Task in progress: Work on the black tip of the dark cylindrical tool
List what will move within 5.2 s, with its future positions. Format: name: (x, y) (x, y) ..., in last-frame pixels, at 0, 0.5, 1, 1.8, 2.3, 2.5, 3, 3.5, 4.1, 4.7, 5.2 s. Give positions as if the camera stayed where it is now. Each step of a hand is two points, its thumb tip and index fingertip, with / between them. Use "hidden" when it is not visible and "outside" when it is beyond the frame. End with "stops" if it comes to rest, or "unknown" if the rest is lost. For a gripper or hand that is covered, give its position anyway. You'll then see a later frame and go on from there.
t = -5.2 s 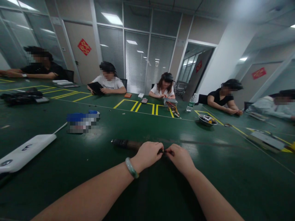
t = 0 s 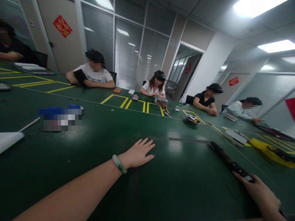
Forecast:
dark cylindrical corded tool: (202, 150) (168, 141) (130, 139) (132, 139) (131, 139) (132, 139) (133, 140) (134, 139) (132, 139) (132, 139) (130, 139)
left hand: (154, 157)/(157, 145) (156, 158)/(154, 134) (149, 147)/(151, 133) (150, 146)/(153, 138) (150, 145)/(154, 142) (150, 145)/(155, 142) (150, 145)/(155, 142) (150, 146)/(154, 142) (150, 145)/(154, 142) (149, 146)/(154, 142) (149, 146)/(156, 137)

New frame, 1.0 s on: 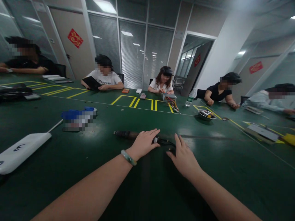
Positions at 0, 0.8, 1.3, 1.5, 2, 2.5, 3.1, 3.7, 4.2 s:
left hand: (159, 145)/(161, 131) (160, 143)/(163, 136) (160, 142)/(164, 139) (160, 142)/(165, 140) (160, 143)/(165, 140) (160, 143)/(164, 140) (159, 143)/(164, 140) (159, 143)/(164, 139) (159, 143)/(166, 134)
right hand: (168, 151)/(174, 136) (181, 136)/(178, 134) (178, 138)/(179, 139) (176, 138)/(176, 139) (175, 144)/(172, 145) (170, 142)/(168, 142) (168, 144)/(167, 144) (167, 142)/(165, 141) (165, 141)/(164, 140)

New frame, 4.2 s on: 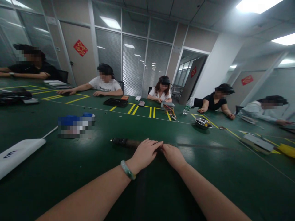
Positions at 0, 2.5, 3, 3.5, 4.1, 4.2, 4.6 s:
dark cylindrical corded tool: (136, 145) (242, 161) (224, 158) (215, 156) (132, 145) stops
left hand: (156, 152)/(163, 142) (163, 164)/(165, 150) unknown

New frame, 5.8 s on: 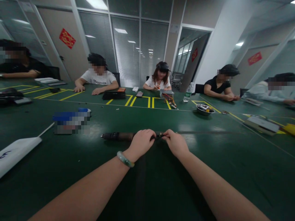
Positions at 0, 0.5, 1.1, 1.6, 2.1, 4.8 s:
dark cylindrical corded tool: (130, 136) (129, 137) (129, 137) (128, 137) (128, 137) (239, 141)
right hand: (164, 137)/(164, 136) (161, 138)/(161, 139) (160, 139)/(160, 139) (159, 138)/(159, 139) (160, 136)/(158, 138) (143, 175)/(136, 145)

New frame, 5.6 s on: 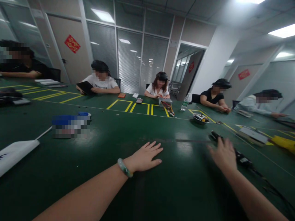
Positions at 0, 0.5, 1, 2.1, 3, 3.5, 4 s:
dark cylindrical corded tool: (232, 150) (230, 148) (223, 153) (134, 142) (141, 142) stops
right hand: (208, 145)/(220, 138) (233, 154)/(245, 157) (236, 162)/(239, 159) (166, 149)/(171, 140) (178, 151)/(179, 152) (170, 149)/(169, 149) (166, 150)/(166, 149)

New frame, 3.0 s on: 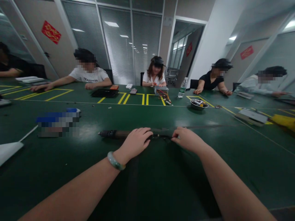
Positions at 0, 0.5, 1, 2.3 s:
right hand: (173, 139)/(174, 140) (165, 138)/(164, 138) (160, 139)/(160, 139) (157, 138)/(157, 137)

